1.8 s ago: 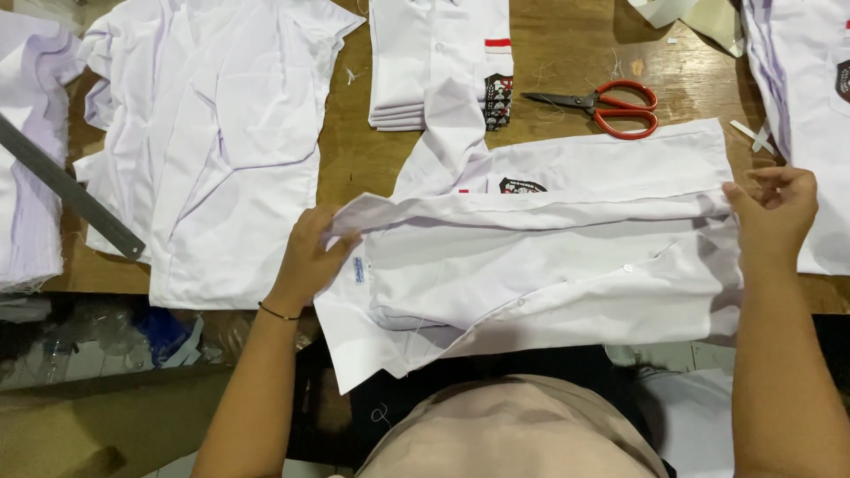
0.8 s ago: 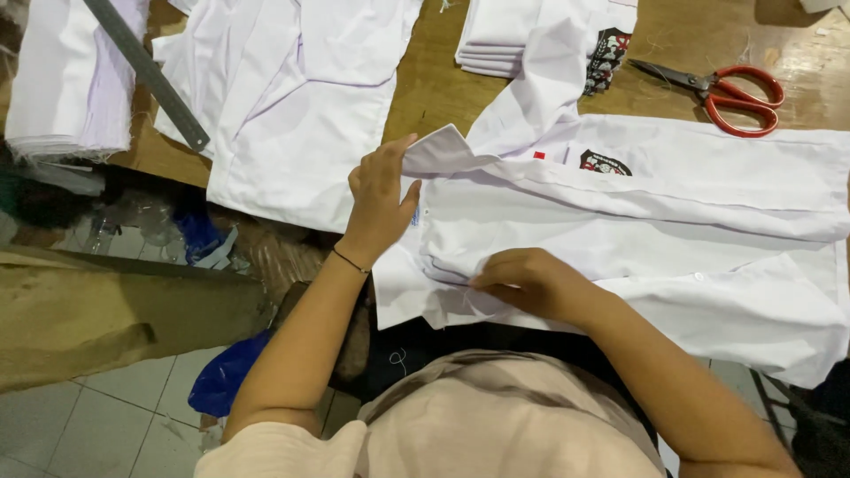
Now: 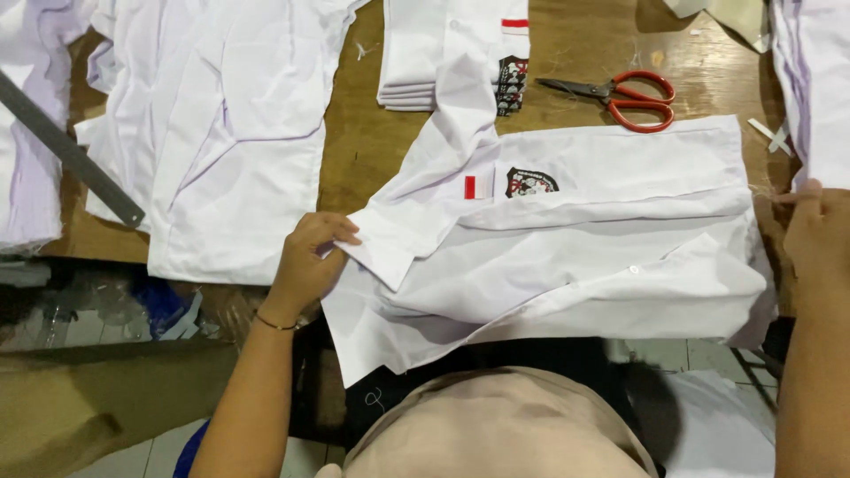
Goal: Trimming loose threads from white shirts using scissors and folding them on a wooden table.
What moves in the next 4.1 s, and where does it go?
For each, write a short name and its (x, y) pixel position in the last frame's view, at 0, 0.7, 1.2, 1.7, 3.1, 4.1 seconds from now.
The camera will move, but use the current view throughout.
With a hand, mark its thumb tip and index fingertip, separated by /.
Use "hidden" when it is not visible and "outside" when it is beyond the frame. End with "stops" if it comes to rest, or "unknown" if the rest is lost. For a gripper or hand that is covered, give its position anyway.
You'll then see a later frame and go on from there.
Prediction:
white shirt with crest and red flag patch: (545, 242) (552, 240) (571, 243) (571, 242) (573, 246) (556, 236)
left hand: (334, 254)/(358, 245) (310, 261)/(352, 248) (383, 208)/(386, 182) (448, 146)/(451, 152) (420, 180)/(424, 92) (436, 156)/(433, 161)
right hand: (816, 178)/(780, 200) (756, 243)/(742, 229) (776, 220)/(777, 221) (725, 132)/(739, 147) (640, 145)/(646, 136) (559, 123)/(570, 100)

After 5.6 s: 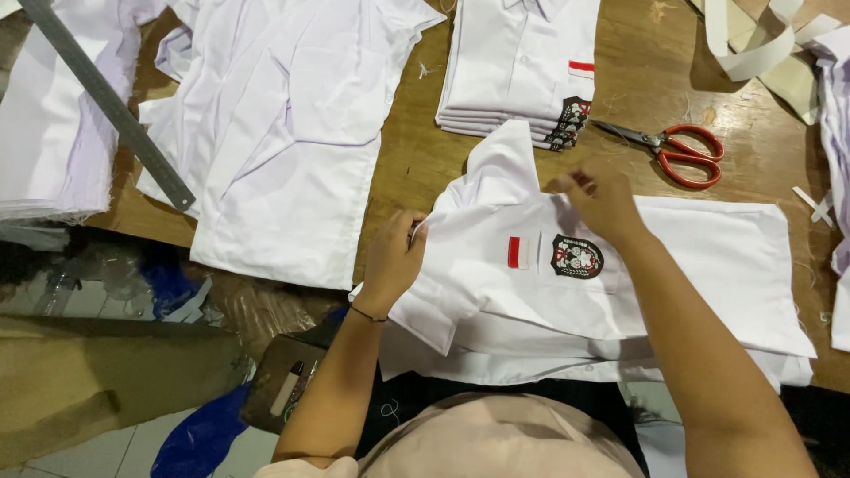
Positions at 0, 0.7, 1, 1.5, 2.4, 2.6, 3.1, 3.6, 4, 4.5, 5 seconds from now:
white shirt with crest and red flag patch: (584, 285) (588, 285) (586, 284) (583, 287) (615, 292) (616, 291) (631, 294) (629, 294) (629, 294) (612, 299) (599, 296)
left hand: (425, 228)/(426, 222) (424, 228)/(427, 225) (426, 227)/(428, 224) (438, 253)/(447, 250) (544, 299)/(523, 257) (519, 271)/(512, 256) (527, 291)/(510, 250) (505, 292)/(522, 282) (531, 303)/(537, 295) (450, 268)/(466, 243) (432, 252)/(413, 277)
right hand: (561, 184)/(566, 179) (510, 253)/(513, 251) (537, 224)/(539, 222) (537, 158)/(547, 147) (529, 295)/(533, 255) (524, 287)/(530, 246) (579, 259)/(579, 255) (585, 266)/(588, 259) (571, 295)/(579, 301) (644, 263)/(652, 256) (641, 170)/(638, 166)

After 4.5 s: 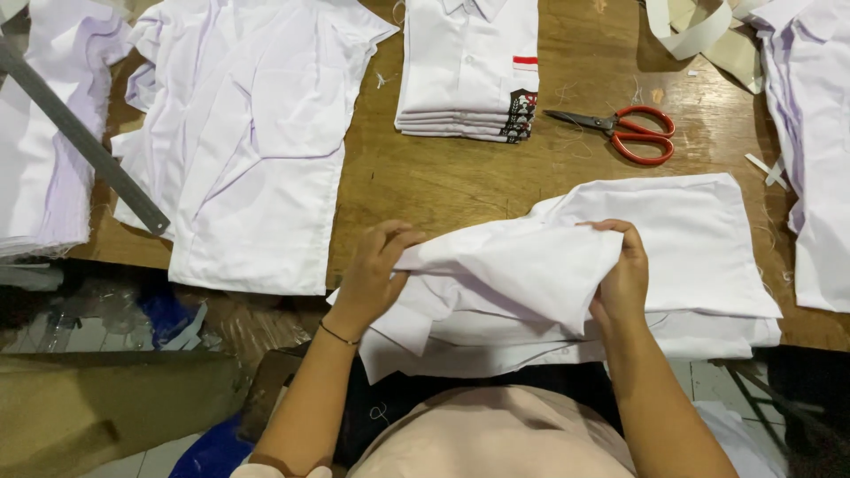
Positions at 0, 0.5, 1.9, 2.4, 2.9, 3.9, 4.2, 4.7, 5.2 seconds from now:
white shirt with crest and red flag patch: (564, 276) (558, 276) (547, 285) (552, 284) (562, 286) (563, 270) (563, 272) stops
left hand: (410, 261)/(421, 236) (393, 249)/(378, 275) (414, 182)/(397, 173) (414, 168)/(428, 161) (427, 190)/(406, 184) (446, 178)/(432, 143) (497, 286)/(489, 239) (482, 283)/(484, 258) (487, 285)/(487, 258)
right hand: (595, 240)/(601, 232) (587, 152)/(584, 149) (479, 190)/(495, 201) (498, 182)/(504, 183) (690, 185)/(707, 173) (762, 220)/(769, 229) (738, 287)/(755, 287) (766, 288)/(763, 289) (743, 277)/(754, 276)

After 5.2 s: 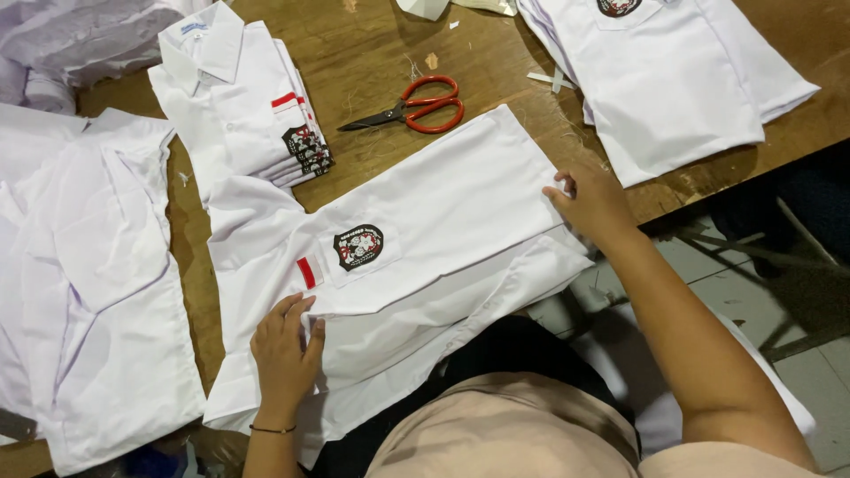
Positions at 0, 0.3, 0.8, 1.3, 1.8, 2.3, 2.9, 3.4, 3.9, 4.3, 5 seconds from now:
white shirt with crest and red flag patch: (405, 272) (407, 272) (407, 272) (407, 272) (407, 272) (414, 260) (431, 247) (431, 247) (424, 251) (422, 253) (419, 258)
left hand: (320, 325)/(312, 299) (319, 325)/(311, 302) (319, 325)/(312, 300) (320, 324)/(312, 300) (324, 330)/(312, 299) (550, 233)/(547, 196) (568, 218)/(559, 183) (524, 181)/(533, 184) (526, 186)/(527, 190) (514, 182)/(519, 187) (545, 210)/(548, 199)
right hand: (548, 192)/(560, 184) (574, 167)/(575, 170) (615, 122)/(612, 122) (561, 183)/(559, 179) (601, 148)/(605, 154) (565, 210)/(563, 203) (589, 145)/(597, 142) (566, 187)/(561, 163) (542, 170)/(547, 177) (565, 153)/(575, 165) (565, 188)/(575, 176)

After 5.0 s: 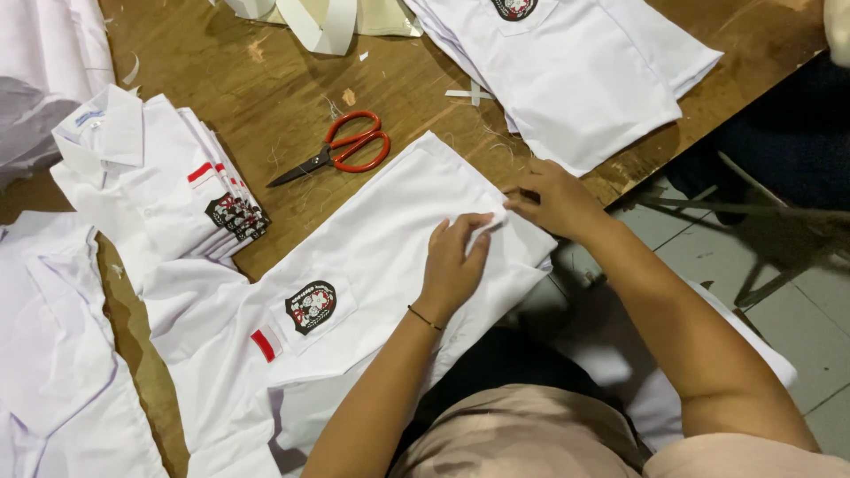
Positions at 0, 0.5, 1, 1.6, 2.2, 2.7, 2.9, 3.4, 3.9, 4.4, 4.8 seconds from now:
white shirt with crest and red flag patch: (372, 312) (351, 324) (350, 322) (329, 329) (294, 335) (317, 331) (323, 335) (321, 346) (339, 330) (337, 322) (337, 322)
left hand: (488, 235)/(489, 222) (426, 277)/(425, 255) (197, 355)/(140, 348) (140, 369)/(143, 368) (138, 381)/(61, 371) (162, 469)/(174, 447) outside/(175, 476) (258, 416)/(264, 388) (320, 351)/(319, 347) (263, 363)/(274, 365) (318, 349)/(321, 351)
right hand: (505, 206)/(512, 192) (474, 235)/(473, 225) (350, 240)/(334, 226) (232, 294)/(225, 285) (244, 305)/(224, 282) (428, 268)/(416, 273) (457, 248)/(441, 262) (355, 331)/(349, 322) (343, 341)/(346, 335) (335, 331)/(341, 329) (336, 365)/(319, 331)

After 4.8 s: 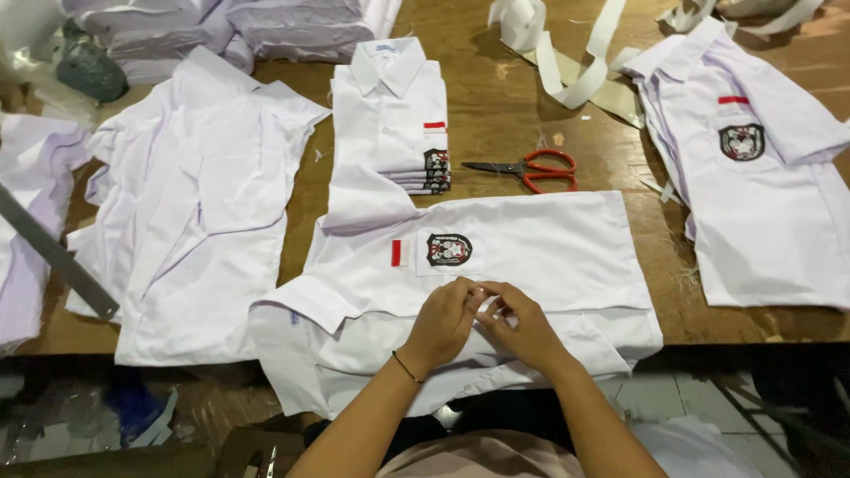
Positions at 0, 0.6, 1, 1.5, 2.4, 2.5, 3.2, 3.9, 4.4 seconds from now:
white shirt with crest and red flag patch: (465, 288) (465, 288) (465, 288) (474, 298) (468, 304) (464, 301) (474, 293) (471, 291) (489, 270)
left hand: (484, 293)/(477, 297) (474, 307)/(468, 307) (392, 347)/(401, 341) (415, 424)/(413, 405) (262, 383)/(292, 345) (263, 349)/(287, 328) (308, 298)/(295, 302) (322, 309)/(282, 288) (308, 288)/(284, 278)
right hand: (475, 316)/(475, 284) (628, 280)/(634, 275) (630, 292)/(628, 285) (482, 404)/(464, 385) (632, 326)/(631, 318) (631, 308)/(639, 302) (632, 276)/(634, 275) (625, 303)/(651, 310) (666, 230)/(689, 241)

